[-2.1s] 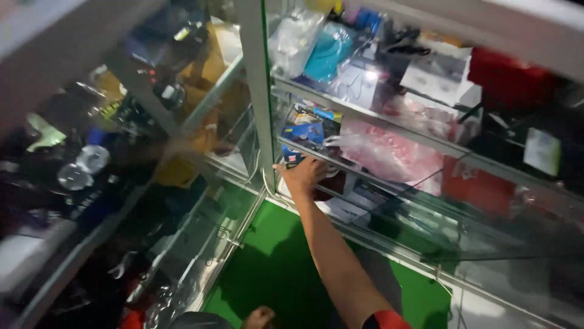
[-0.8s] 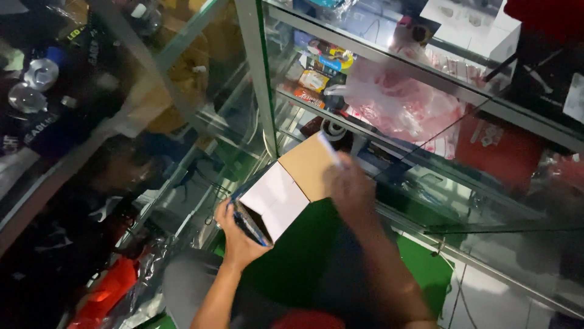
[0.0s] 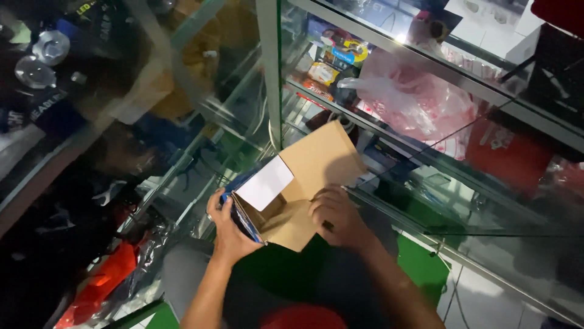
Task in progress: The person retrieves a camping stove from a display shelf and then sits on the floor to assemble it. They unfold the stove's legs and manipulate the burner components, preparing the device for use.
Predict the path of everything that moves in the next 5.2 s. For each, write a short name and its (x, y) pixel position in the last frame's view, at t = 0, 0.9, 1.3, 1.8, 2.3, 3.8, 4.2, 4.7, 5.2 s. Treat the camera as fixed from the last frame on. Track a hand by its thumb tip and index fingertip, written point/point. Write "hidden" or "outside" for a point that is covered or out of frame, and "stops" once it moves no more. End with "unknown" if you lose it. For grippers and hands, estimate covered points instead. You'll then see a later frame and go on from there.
blue camping stove box: (269, 207) (284, 227) (293, 212) (314, 122) (316, 104) (306, 117) stops
crumpled black fabric pouch: hidden hidden hidden hidden hidden (335, 168) (305, 197) (285, 177) (268, 207)
left hand: (276, 234)/(233, 196) (291, 257)/(261, 215) (280, 232)/(269, 196) (264, 245)/(250, 231) (271, 246)/(260, 231) (276, 236)/(269, 224) (252, 196)/(256, 189) (248, 195)/(251, 187) (248, 203)/(249, 196)
right hand: (308, 228)/(315, 224) (292, 243)/(300, 219) (313, 243)/(325, 185) (309, 147)/(350, 122) (359, 97)/(367, 94) (343, 193)/(353, 193) (329, 197)/(325, 201) (314, 192)/(302, 189) (301, 202)/(303, 196)

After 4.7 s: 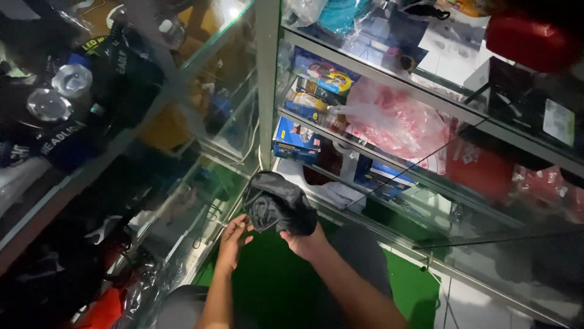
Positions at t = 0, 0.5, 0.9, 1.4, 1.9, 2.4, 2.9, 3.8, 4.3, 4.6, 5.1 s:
crumpled black fabric pouch: (278, 203) (263, 235) (259, 254) (254, 241) (239, 267) (231, 277) (235, 282) (266, 247) outside outside hidden
orange plastic stove case: hidden hidden outside outside outside outside outside (406, 59) (300, 262) outside hidden
left hand: (243, 223)/(245, 216) (242, 232)/(241, 225) (251, 236)/(249, 235) (248, 234)/(247, 234) (238, 264)/(231, 258) (234, 273)/(225, 274) (234, 277)/(223, 275) (252, 241)/(253, 236) unknown
right hand: (308, 215)/(296, 213) (298, 226)/(298, 220) (371, 98)/(369, 102) (391, 25)/(387, 34) outside outside outside (380, 90)/(455, 23) (302, 270)/(303, 226) outside unknown

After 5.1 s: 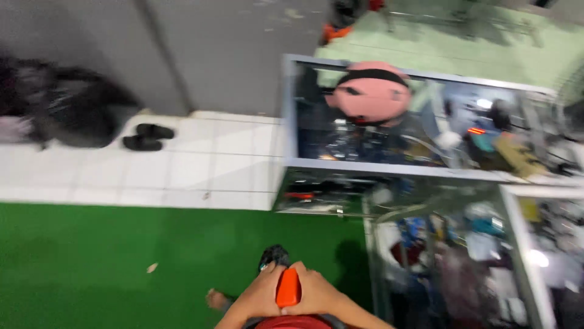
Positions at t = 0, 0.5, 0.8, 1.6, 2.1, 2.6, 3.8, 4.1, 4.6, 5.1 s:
crumpled black fabric pouch: (274, 259) (102, 285) (37, 280) outside outside outside outside outside outside outside
orange plastic stove case: (288, 288) (125, 320) (73, 295) outside outside outside outside outside outside outside
orange plastic case lid: hidden (136, 311) (56, 243) outside outside outside outside outside outside outside
folding hexagonal metal camping stove: hidden hidden (75, 291) outside outside outside outside outside outside outside
left hand: (293, 309)/(288, 277) (135, 326)/(124, 305) (89, 304)/(53, 295) outside outside outside outside outside outside outside
right hand: (280, 314)/(289, 278) outside/(113, 301) (64, 268)/(34, 229) outside outside outside outside outside outside outside

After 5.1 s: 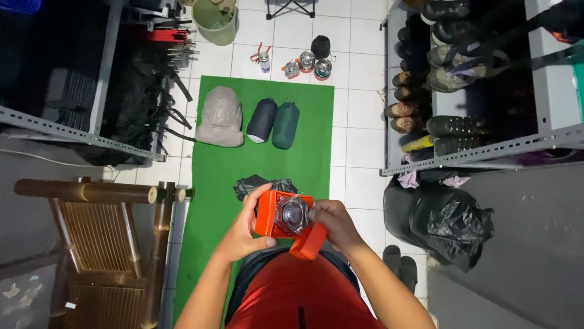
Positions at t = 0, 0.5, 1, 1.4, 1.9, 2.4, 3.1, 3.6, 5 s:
crumpled black fabric pouch: (263, 187) (253, 179) (261, 177) (268, 179) (270, 188) (282, 197) (258, 118) (242, 62) hidden
orange plastic stove case: (283, 215) (278, 213) (285, 214) (289, 217) (296, 217) (311, 219) (332, 211) (261, 94) (307, 64)
orange plastic case lid: (309, 241) (307, 240) (313, 240) (316, 244) (320, 241) (339, 241) (367, 226) (352, 142) outside
folding hexagonal metal camping stove: (292, 215) (289, 216) (290, 221) (293, 227) (301, 223) (318, 222) (362, 205) (367, 123) outside
left hand: (283, 248)/(273, 185) (275, 243)/(267, 188) (278, 243)/(268, 191) (283, 244)/(272, 192) (288, 241)/(292, 198) (305, 230)/(307, 194) (328, 209)/(323, 188) (253, 101)/(248, 80) (308, 62)/(307, 72)
right hand: (309, 213)/(314, 223) (306, 216)/(315, 227) (308, 225)/(313, 230) (307, 230)/(317, 236) (312, 223)/(320, 224) (332, 217)/(340, 223) (365, 193)/(359, 192) (335, 115)/(331, 115) outside

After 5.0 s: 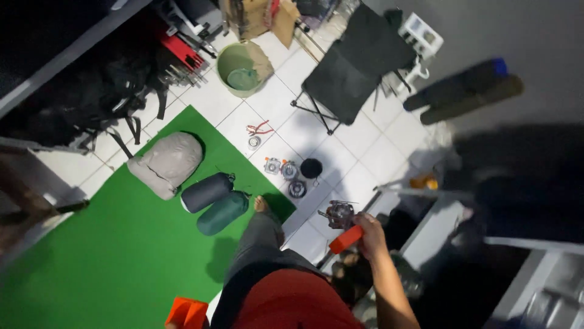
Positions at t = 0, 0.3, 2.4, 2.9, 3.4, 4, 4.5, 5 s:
crumpled black fabric pouch: hidden (204, 255) hidden hidden (336, 138) (321, 154) (334, 137) (326, 139)
orange plastic stove case: (188, 313) (203, 246) hidden hidden (324, 150) (313, 165) (318, 155) (307, 155)
orange plastic case lid: (347, 239) (349, 194) hidden hidden (275, 92) (282, 116) (286, 107) (286, 107)
folding hexagonal metal camping stove: (339, 215) (336, 175) hidden hidden (271, 111) (281, 131) (290, 122) (290, 122)
left hand: (184, 321)/(181, 322) (196, 264)/(202, 258) unknown
right hand: (355, 219)/(357, 224) (351, 177)/(353, 182) unknown

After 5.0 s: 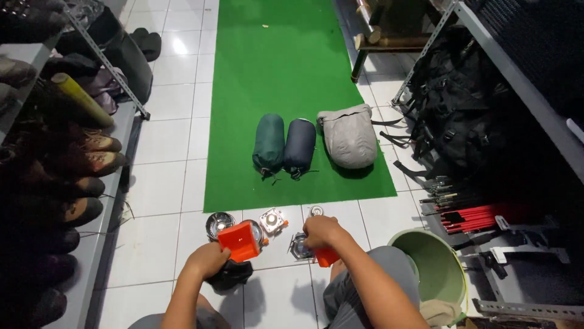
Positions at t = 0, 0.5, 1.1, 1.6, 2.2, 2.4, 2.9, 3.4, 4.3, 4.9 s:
crumpled black fabric pouch: (232, 274) (247, 288) (288, 287) (347, 256) (346, 236) (346, 229) (366, 209) (351, 217) stops
orange plastic stove case: (240, 241) (260, 267) (289, 260) (338, 235) (335, 219) (331, 210) stops
orange plastic case lid: (327, 256) (338, 250) (393, 226) (394, 223) (386, 224) (383, 227) (375, 221) (322, 232) (334, 231) (348, 205)
folding hexagonal metal camping stove: (302, 246) (313, 239) (376, 201) (383, 198) (371, 205) (369, 206) (361, 200) (295, 224) (213, 231) (228, 231)
left hand: (226, 251)/(223, 261) (249, 268)/(242, 276) (282, 271)/(281, 279) (343, 242)/(335, 253) (336, 223)/(331, 230) (342, 218)/(339, 229) (339, 218)/(345, 222) (291, 246)/(284, 214) (206, 234)/(213, 232) (214, 226)/(233, 229)
right hand: (309, 242)/(311, 242) (322, 235)/(326, 234) (386, 205)/(400, 206) (395, 205)/(403, 212) (382, 210)/(395, 216) (381, 212)/(394, 218) (370, 202)/(382, 209) (312, 218)/(322, 223) (340, 237)/(338, 235) (347, 212)/(346, 205)

